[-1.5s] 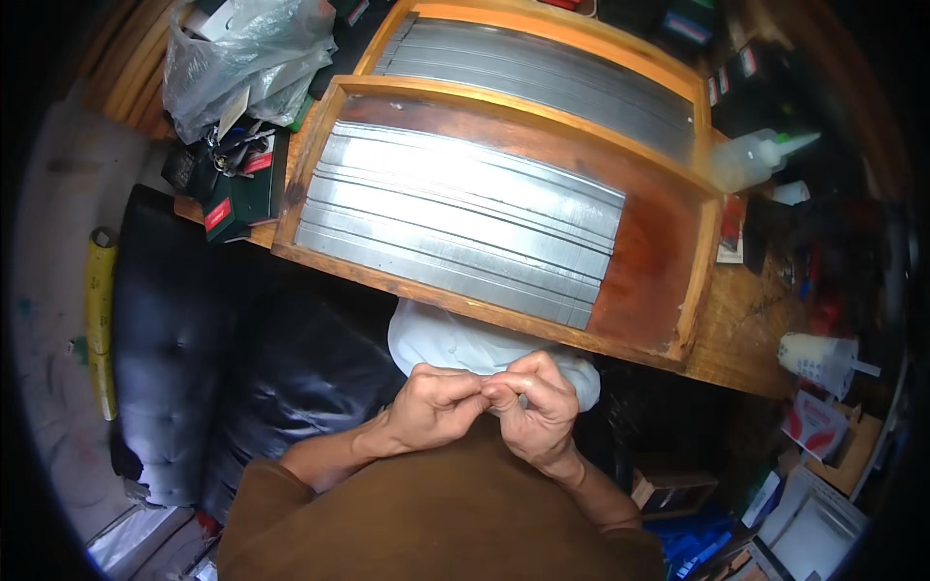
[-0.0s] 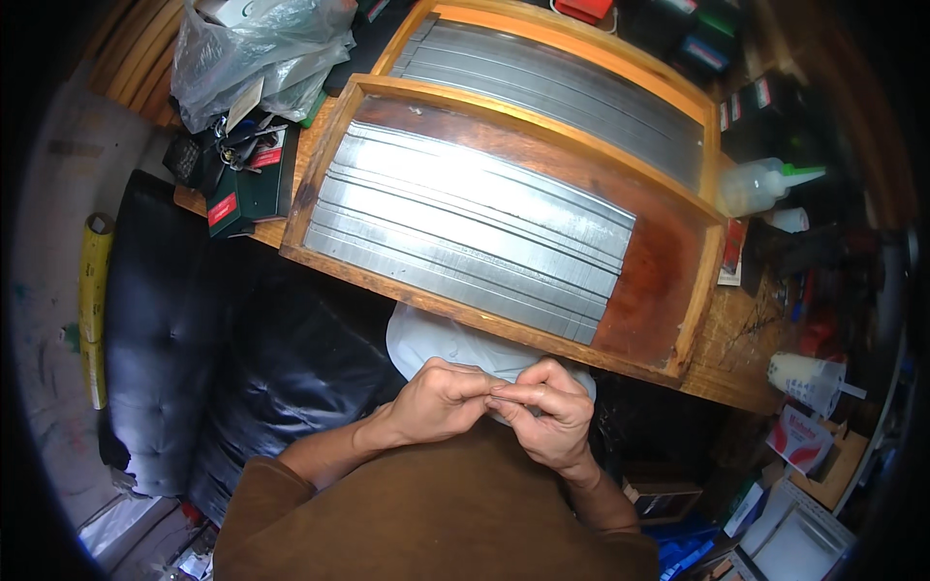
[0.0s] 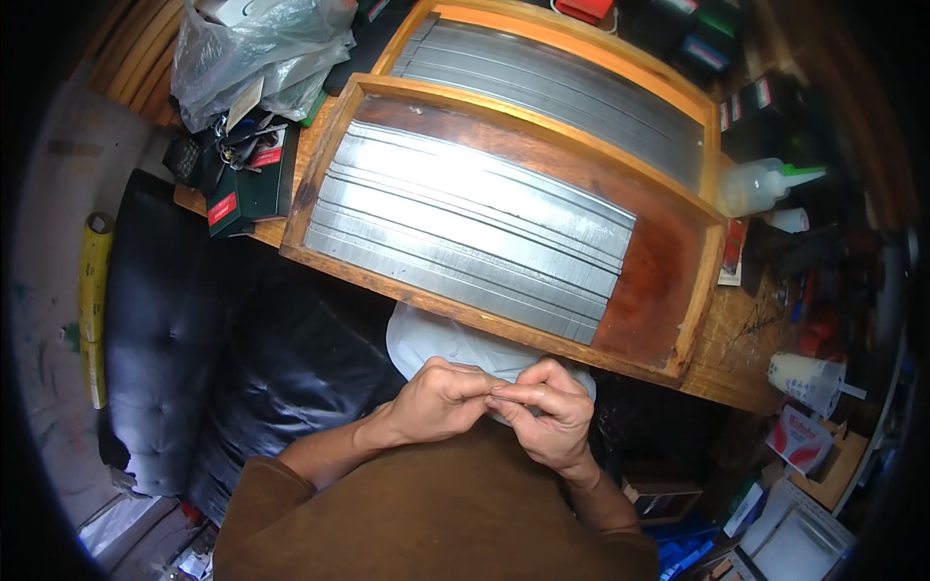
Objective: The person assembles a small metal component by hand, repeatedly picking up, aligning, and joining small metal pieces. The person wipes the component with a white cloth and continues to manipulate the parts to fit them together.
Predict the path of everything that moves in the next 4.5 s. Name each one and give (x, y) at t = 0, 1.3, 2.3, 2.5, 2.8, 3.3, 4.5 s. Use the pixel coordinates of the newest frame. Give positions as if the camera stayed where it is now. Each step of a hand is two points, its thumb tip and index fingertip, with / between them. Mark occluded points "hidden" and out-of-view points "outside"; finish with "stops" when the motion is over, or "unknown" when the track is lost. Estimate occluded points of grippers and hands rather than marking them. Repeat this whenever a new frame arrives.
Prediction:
thin metal strip: hidden hidden hidden hidden (515, 397) (655, 420) hidden
left hand: (490, 397)/(509, 390) (478, 394)/(501, 383) (489, 398)/(505, 384) (486, 396)/(503, 384) (494, 397)/(509, 383) (498, 400)/(517, 385) (522, 373)/(523, 365)
right hand: (492, 401)/(497, 389) (491, 400)/(498, 386) (498, 398)/(506, 392) (498, 398)/(506, 391) (528, 399)/(536, 395) (687, 417)/(693, 415) (521, 358)/(516, 353)

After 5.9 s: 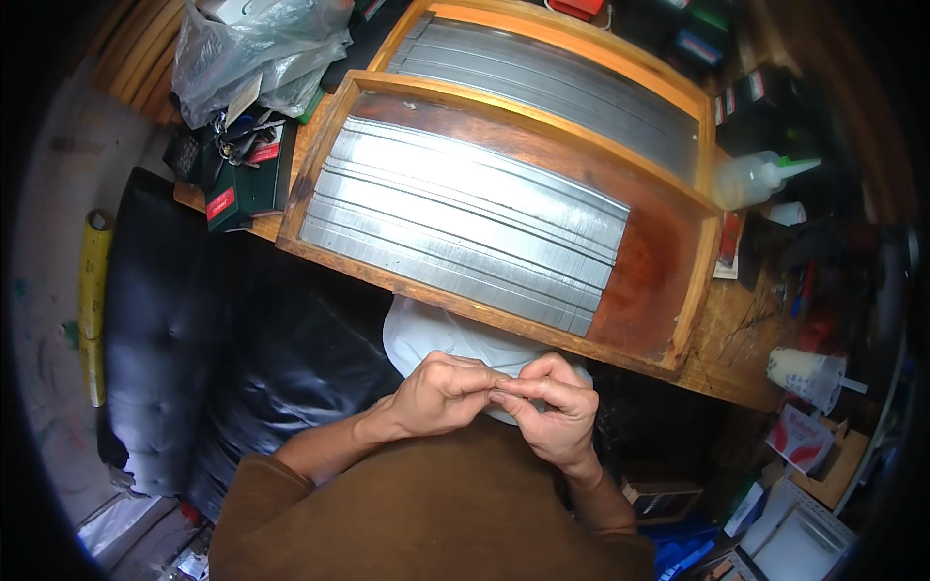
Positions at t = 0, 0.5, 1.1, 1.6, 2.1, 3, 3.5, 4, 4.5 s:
left hand: (491, 392)/(512, 381) (481, 392)/(509, 381) (506, 392)/(511, 387) (517, 365)/(523, 362) (489, 392)/(502, 378) stops
right hand: (496, 397)/(501, 382) (501, 397)/(507, 383) (505, 381)/(508, 369) (516, 351)/(511, 346) (489, 395)/(495, 383) (498, 398)/(505, 384) (497, 397)/(509, 387) stops

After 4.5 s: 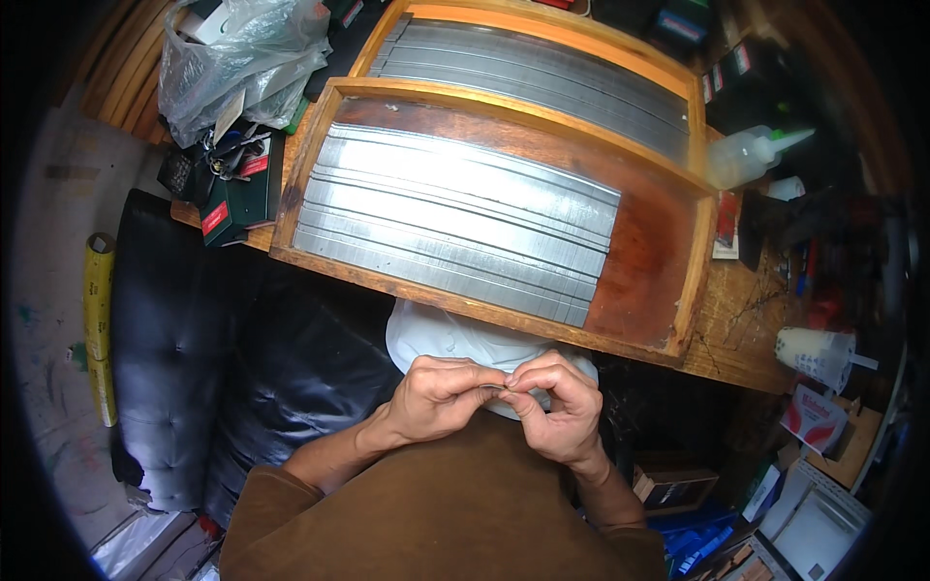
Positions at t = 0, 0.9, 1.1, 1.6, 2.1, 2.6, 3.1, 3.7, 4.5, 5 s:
stack of thin metal strips: (493, 388) (498, 389) (496, 390) (500, 394) (509, 391) (509, 404) (496, 389) (516, 389) (518, 382) (508, 392)
left hand: (494, 392)/(506, 377) (495, 391)/(510, 376) (495, 393)/(510, 378) (500, 398)/(512, 381) (510, 396)/(517, 381) (519, 417)/(518, 409) (508, 391)/(523, 380) (528, 371)/(539, 358) (538, 364)/(531, 367) (506, 397)/(524, 381)
right hand: (502, 392)/(516, 386) (794, 382)/(792, 379) (591, 395)/(600, 393) (509, 395)/(519, 387) (536, 388)/(543, 385) (546, 405)/(555, 402) (505, 372)/(520, 353) (503, 455)/(501, 443) (487, 437)/(490, 430) (513, 394)/(516, 383)

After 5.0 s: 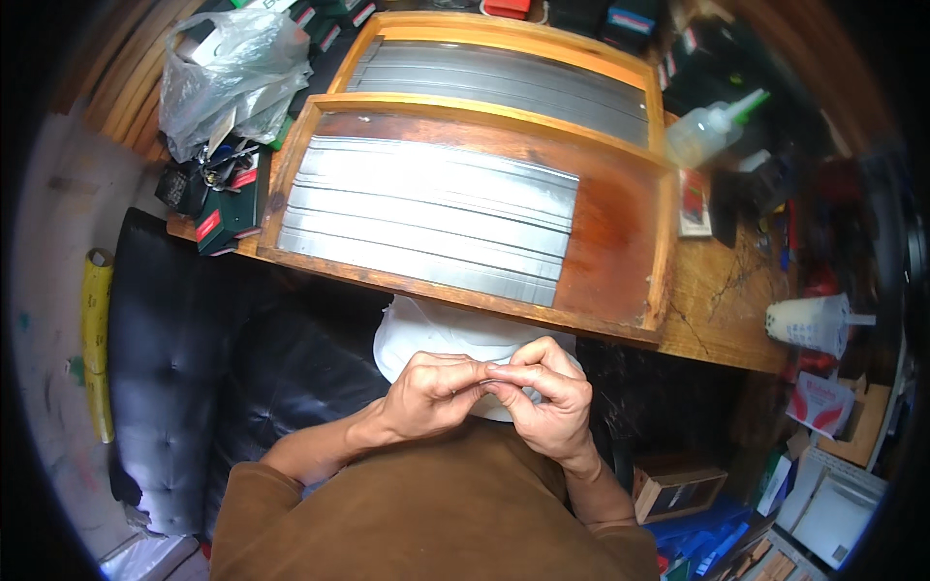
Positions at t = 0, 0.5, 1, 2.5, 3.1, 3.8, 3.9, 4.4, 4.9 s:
stack of thin metal strips: (487, 382) (469, 369) (483, 391) (470, 363) (486, 384) (485, 390) (485, 390) (486, 364) (478, 378)
white cloth: (471, 337) (471, 337) (501, 364) (480, 356) (441, 307) stops
left hand: (486, 389)/(502, 371) (484, 360)/(471, 376) (500, 375)/(503, 366) (482, 358)/(481, 351) (506, 355)/(514, 351) (502, 372)/(509, 373) (502, 373)/(509, 374) (496, 377)/(500, 376) (479, 378)/(500, 364)
right hand: (491, 383)/(492, 369) (521, 376)/(540, 352) (517, 379)/(521, 357) (563, 348)/(585, 333) (502, 335)/(497, 330) (507, 359)/(504, 369) (507, 360)/(503, 369) (493, 364)/(486, 348) (476, 384)/(482, 366)

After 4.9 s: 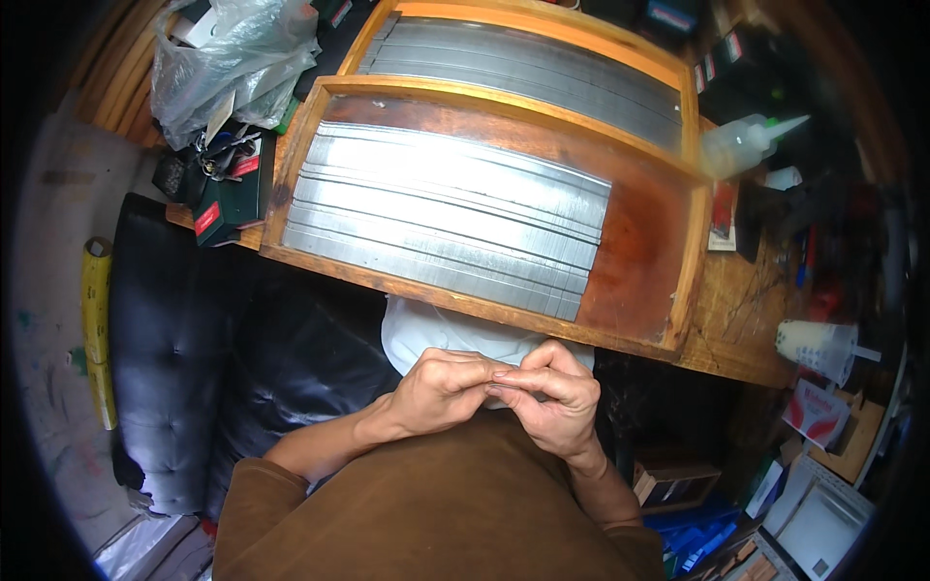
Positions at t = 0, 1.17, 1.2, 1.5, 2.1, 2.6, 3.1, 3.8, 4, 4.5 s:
thin metal strip: hidden hidden hidden hidden hidden hidden hidden (592, 404) (736, 343) (743, 345)
right hand: (490, 391)/(498, 375) (492, 385)/(502, 374) (492, 385)/(502, 374) (495, 383)/(504, 374) (496, 382)/(508, 374) (500, 378)/(511, 373) (495, 379)/(504, 372) (639, 391)/(647, 398) (790, 328)/(788, 322) (788, 309)/(787, 311)

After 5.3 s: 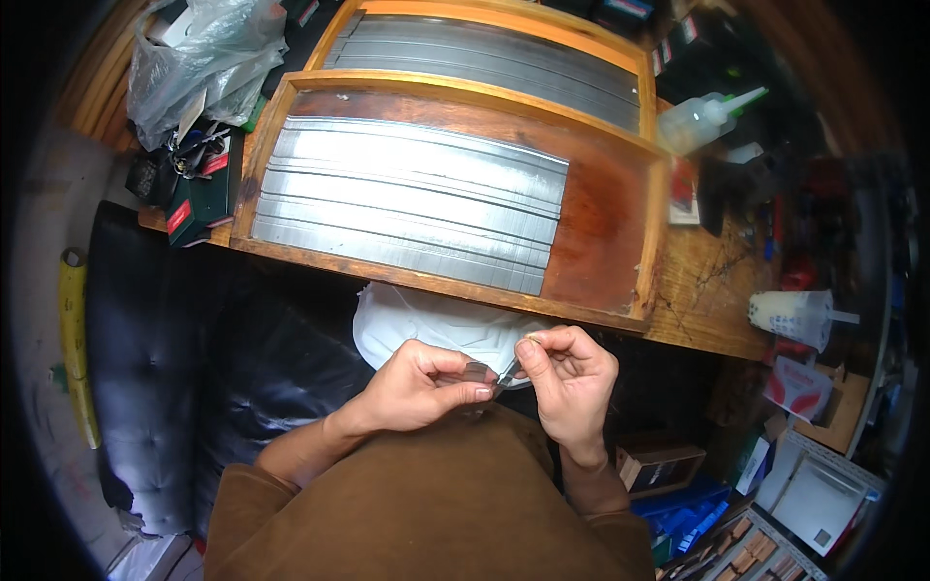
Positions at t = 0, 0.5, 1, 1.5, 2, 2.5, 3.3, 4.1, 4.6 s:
stack of thin metal strips: (474, 381) (468, 383) (471, 379) (478, 363) (479, 358) (464, 369) stops
thin metal strip: (507, 373) (487, 388) hidden hidden hidden hidden hidden hidden hidden
left hand: (485, 393)/(493, 381) (487, 380)/(491, 379) (485, 362)/(488, 360) (498, 340)/(493, 342) (491, 357)/(492, 353) (469, 376)/(482, 358) (456, 369)/(476, 355) (460, 372)/(477, 355) (467, 371)/(478, 352)
right hand: (523, 348)/(526, 340) (504, 346)/(505, 340) (488, 372)/(500, 361) (463, 425)/(462, 415) (493, 383)/(505, 367) (467, 374)/(470, 360) (464, 370)/(469, 354) (464, 373)/(475, 361) (470, 366)/(474, 357)

